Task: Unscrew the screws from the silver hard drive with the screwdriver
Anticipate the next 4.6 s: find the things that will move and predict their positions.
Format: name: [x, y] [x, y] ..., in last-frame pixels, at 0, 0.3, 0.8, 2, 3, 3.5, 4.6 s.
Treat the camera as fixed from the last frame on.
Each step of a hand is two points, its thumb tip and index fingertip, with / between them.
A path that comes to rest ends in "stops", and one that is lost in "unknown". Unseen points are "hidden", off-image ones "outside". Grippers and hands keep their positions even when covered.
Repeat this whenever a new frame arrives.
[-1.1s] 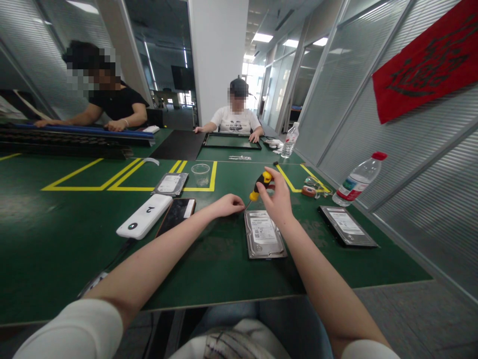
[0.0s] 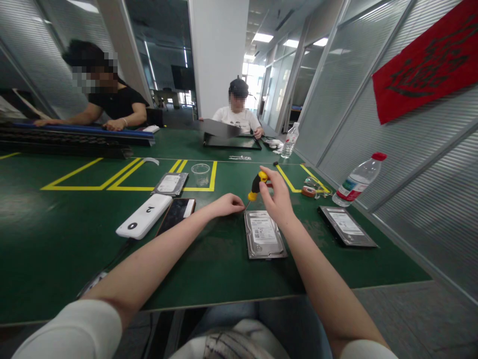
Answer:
left hand: [245, 209]/[244, 213] [245, 210]/[243, 214] [247, 222]/[244, 226] [262, 265]/[275, 244] unknown
right hand: [261, 183]/[258, 169] [248, 180]/[252, 170] [248, 172]/[255, 172] [267, 170]/[258, 171] [269, 170]/[259, 173] [266, 171]/[255, 173] [251, 172]/[248, 174]

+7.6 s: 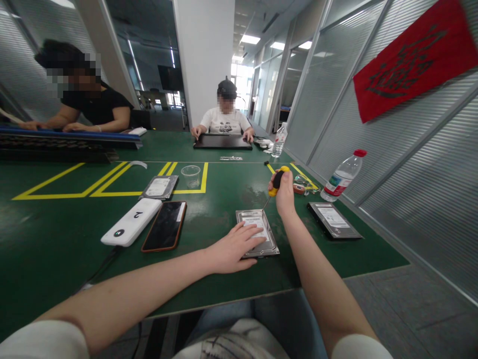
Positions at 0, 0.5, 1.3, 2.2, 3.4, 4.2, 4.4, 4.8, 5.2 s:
right hand: [286, 171]/[277, 174] [275, 173]/[278, 174] [274, 173]/[276, 173] [274, 173]/[275, 174] [281, 171]/[272, 173] [273, 174]/[274, 176] [280, 171]/[271, 174] [285, 170]/[273, 172] [277, 172]/[277, 174]

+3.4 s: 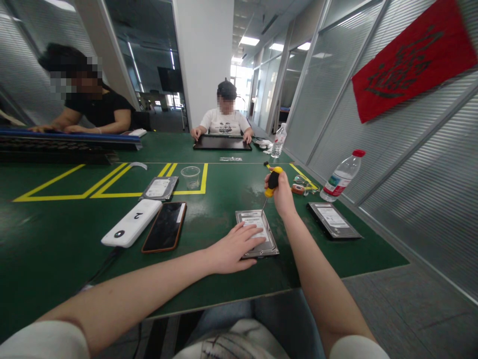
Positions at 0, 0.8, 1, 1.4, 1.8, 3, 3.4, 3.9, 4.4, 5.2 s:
silver hard drive: hidden [255, 233] [256, 232] [256, 232] [256, 232] [255, 232] [251, 224] stops
right hand: [280, 172]/[271, 173] [272, 174]/[273, 176] [279, 171]/[271, 175] [284, 171]/[272, 173] [276, 173]/[276, 175] [286, 171]/[279, 174] [286, 171]/[276, 177] [286, 172]/[272, 177] [278, 173]/[265, 177] [278, 173]/[262, 183]

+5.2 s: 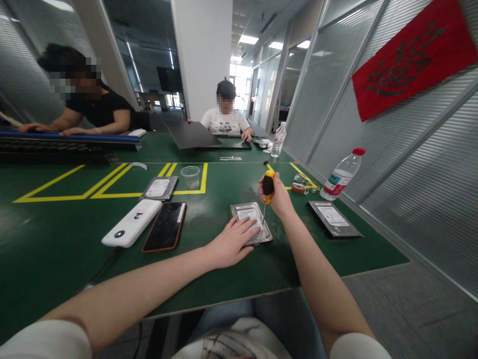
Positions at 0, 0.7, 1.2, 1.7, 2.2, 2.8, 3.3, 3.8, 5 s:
right hand: [278, 172]/[262, 182] [277, 172]/[273, 175] [277, 173]/[272, 173] [277, 173]/[271, 172] [272, 174]/[272, 174] [270, 175]/[267, 174] [279, 173]/[268, 174] [281, 172]/[270, 174] [278, 173]/[277, 174]

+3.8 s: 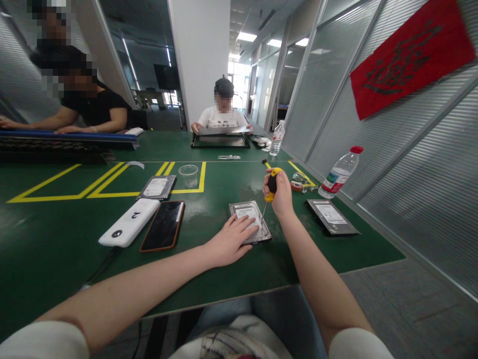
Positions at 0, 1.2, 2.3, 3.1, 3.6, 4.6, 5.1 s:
right hand: [279, 171]/[268, 173] [276, 171]/[275, 172] [274, 171]/[274, 173] [275, 172]/[263, 175] [272, 172]/[268, 173] [273, 171]/[266, 176] [284, 169]/[278, 175]

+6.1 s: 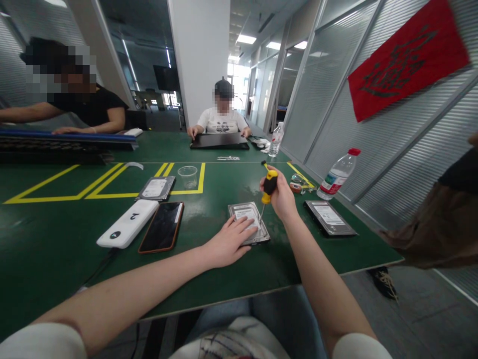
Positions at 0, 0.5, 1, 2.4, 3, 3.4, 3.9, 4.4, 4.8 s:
right hand: [280, 173]/[268, 173] [280, 176]/[270, 172] [276, 178]/[266, 175] [282, 176]/[278, 178] [276, 177]/[270, 177] [277, 178]/[268, 177] [278, 178]/[267, 174] [275, 179]/[262, 174] [277, 179]/[268, 178]

